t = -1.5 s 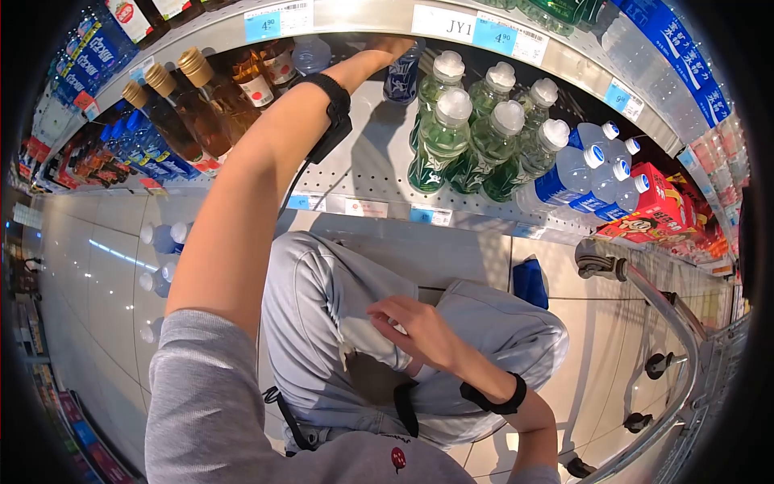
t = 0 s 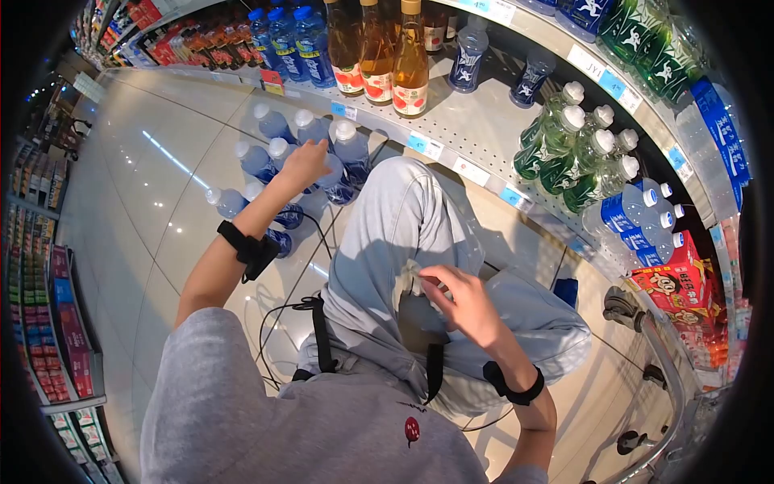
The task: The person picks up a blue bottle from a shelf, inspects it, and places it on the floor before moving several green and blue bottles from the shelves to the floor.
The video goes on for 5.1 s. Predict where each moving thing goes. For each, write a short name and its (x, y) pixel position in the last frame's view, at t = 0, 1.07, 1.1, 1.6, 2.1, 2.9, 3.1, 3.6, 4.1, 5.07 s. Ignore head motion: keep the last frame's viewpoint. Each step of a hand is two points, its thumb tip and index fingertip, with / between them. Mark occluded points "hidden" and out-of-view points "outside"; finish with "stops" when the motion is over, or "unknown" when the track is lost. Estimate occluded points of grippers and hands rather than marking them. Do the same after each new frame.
blue-label drink bottle: (331, 177) (504, 111) (507, 108) (520, 96) (523, 90) stops
blue-label drink bottle: (352, 152) (352, 152) (352, 152) (352, 152) (352, 152) (352, 152) (352, 152) (371, 131) (492, 120) (524, 105)
left hand: (328, 169)/(323, 147) (522, 101)/(519, 69) (526, 101)/(523, 70) (544, 77)/(542, 58) (551, 67)/(548, 43) (423, 89)/(415, 77) (354, 130)/(343, 105) (373, 126)/(373, 92) (496, 96)/(516, 79) (525, 83)/(550, 56)
right hand: (427, 289)/(426, 277) (479, 246)/(477, 237) (481, 247)/(479, 237) (487, 246)/(484, 240) (482, 242)/(479, 236) (456, 259)/(453, 252) (446, 263)/(445, 256) (456, 273)/(454, 265) (460, 268)/(459, 260) (463, 266)/(461, 259)

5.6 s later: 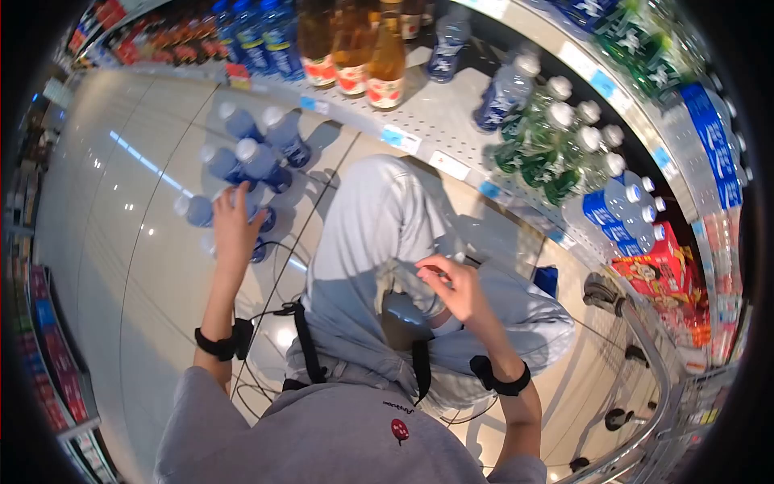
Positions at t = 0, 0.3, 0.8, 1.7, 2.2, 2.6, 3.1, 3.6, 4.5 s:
blue-label drink bottle: (287, 136) (287, 136) (290, 144) (445, 117) (490, 115) (497, 122) stops
blue-label drink bottle: (246, 249) (246, 249) (246, 249) (246, 249) (246, 249) (246, 249) (246, 249) (246, 249) (235, 215)
left hand: (259, 214)/(245, 183) (243, 197)/(226, 177) (291, 122)/(275, 96) (466, 91)/(457, 57) (522, 97)/(512, 68) (529, 107)/(524, 74) (520, 108)/(521, 67) (231, 185)/(219, 174) (228, 228)/(220, 211)
right hand: (424, 273)/(422, 264) (416, 275)/(414, 268) (419, 277)/(418, 268) (434, 282)/(432, 274) (448, 282)/(446, 271) (446, 279)/(443, 272) (439, 284)/(436, 274) (422, 283)/(418, 276) (409, 286)/(408, 279)

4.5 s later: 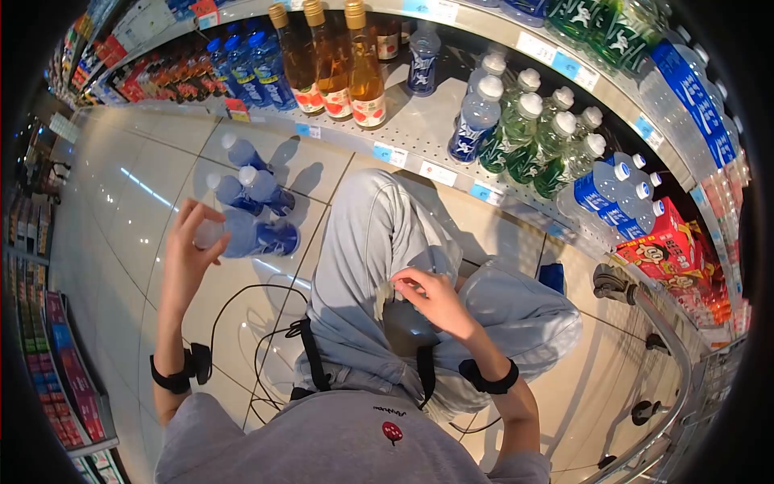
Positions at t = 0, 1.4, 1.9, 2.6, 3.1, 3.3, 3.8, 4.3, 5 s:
blue-label drink bottle: (239, 234) (455, 77) (460, 90) (462, 78) (461, 75) (461, 73) hidden hidden (460, 63)
left hand: (228, 237)/(220, 223) (459, 51)/(469, 37) (475, 42)/(474, 26) (469, 44)/(468, 32) (475, 33)/(472, 20) (472, 32)/(472, 21) unknown
right hand: (399, 287)/(398, 280) (421, 283)/(418, 278) (412, 282)/(410, 277) (407, 279)/(405, 275) (419, 278)/(417, 272) (418, 274)/(417, 270) (418, 271)/(416, 266) (419, 274)/(417, 268) (396, 290)/(395, 284)

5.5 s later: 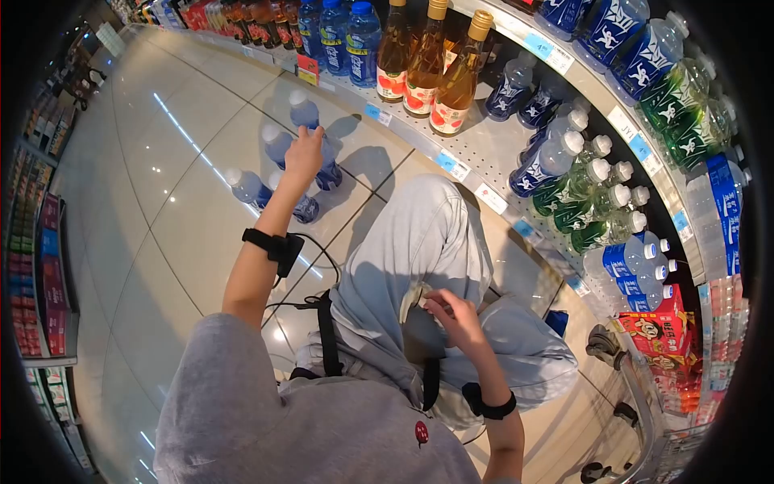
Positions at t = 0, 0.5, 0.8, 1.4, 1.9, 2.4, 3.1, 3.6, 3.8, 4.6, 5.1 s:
blue-label drink bottle: (322, 163) (364, 131) (473, 118) (525, 124) (537, 116) (535, 118) (537, 109) stops
blue-label drink bottle: (296, 201) (296, 201) (296, 201) (296, 201) (296, 201) (296, 201) (296, 201) (296, 201) (296, 197) (463, 131) (521, 129)
left hand: (319, 154)/(317, 134) (372, 108)/(348, 90) (495, 92)/(469, 61) (548, 110)/(536, 88) (567, 100)/(564, 80) (569, 92)/(564, 79) (509, 183)/(496, 176) (288, 182)/(270, 165) (294, 182)/(275, 165) (463, 118)/(452, 90) (536, 120)/(539, 94)
right hand: (429, 304)/(428, 299) (451, 291)/(447, 286) (452, 295)/(448, 288) (459, 301)/(456, 293) (465, 296)/(461, 291) (462, 292)/(458, 287) (450, 301)/(446, 294) (437, 300)/(434, 297) (445, 303)/(442, 300) stops

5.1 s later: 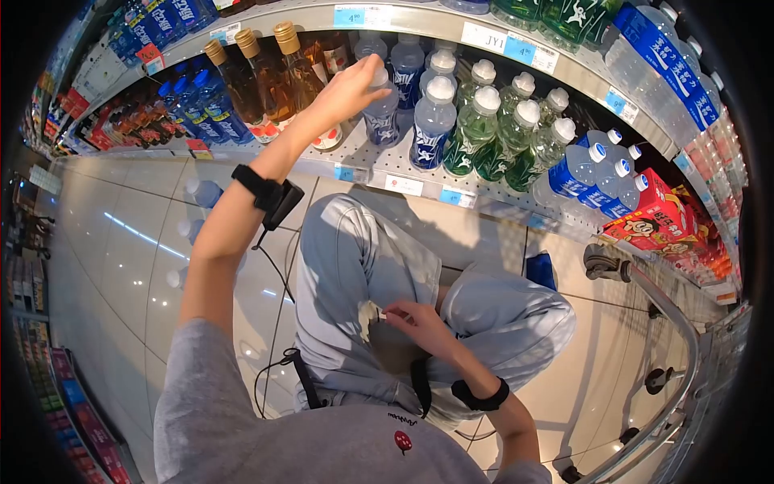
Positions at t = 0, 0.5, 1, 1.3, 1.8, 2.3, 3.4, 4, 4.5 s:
blue-label drink bottle: (380, 109) (398, 101) (400, 97) (394, 87) stops
blue-label drink bottle: (207, 194) (207, 194) (207, 194) (207, 194) (207, 194) (219, 201) (359, 105) (361, 98) (361, 98)
left hand: (389, 91)/(378, 63) (407, 74)/(412, 48) (407, 72)/(413, 46) (359, 96)/(352, 64) (191, 208)/(176, 198) (218, 189)/(209, 173) (371, 71)/(361, 49) (374, 61)/(358, 53) (374, 54)/(355, 39)
right hand: (389, 317)/(388, 312) (386, 312)/(383, 306) (380, 312)/(378, 307) (379, 316)/(376, 310) (361, 322)/(361, 319) (368, 321)/(369, 316) (383, 317)/(382, 312) stops

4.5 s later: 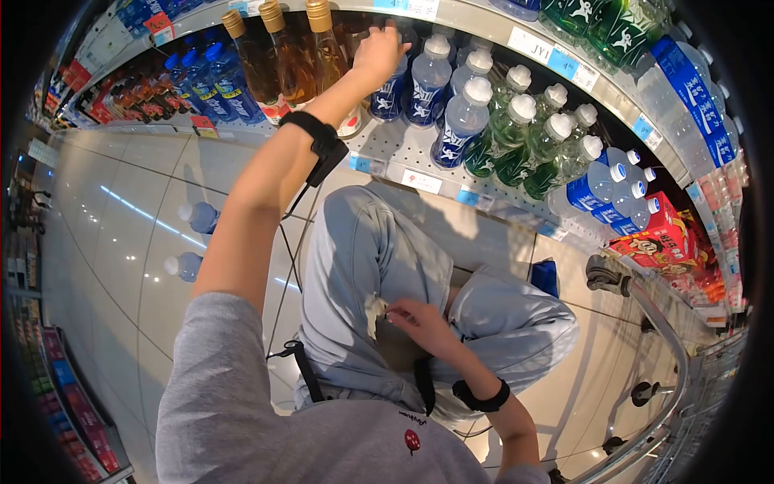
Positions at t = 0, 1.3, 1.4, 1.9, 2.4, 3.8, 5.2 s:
blue-label drink bottle: (185, 266) (200, 254) (204, 236) (366, 130) (416, 117) stops
blue-label drink bottle: (201, 218) (201, 218) (201, 218) (201, 218) (201, 218) (201, 218) (347, 127)
left hand: (407, 43)/(388, 25) (190, 236)/(171, 240) (193, 217)/(171, 222) (383, 85)/(342, 75) (438, 84)/(406, 66) (228, 159)/(202, 145) (339, 109)/(349, 86)
right hand: (392, 316)/(390, 310) (394, 316)/(392, 310) (394, 315)/(393, 310) (415, 320)/(415, 314) (423, 314)/(420, 307) (407, 317)/(406, 309) (401, 322)/(398, 314)

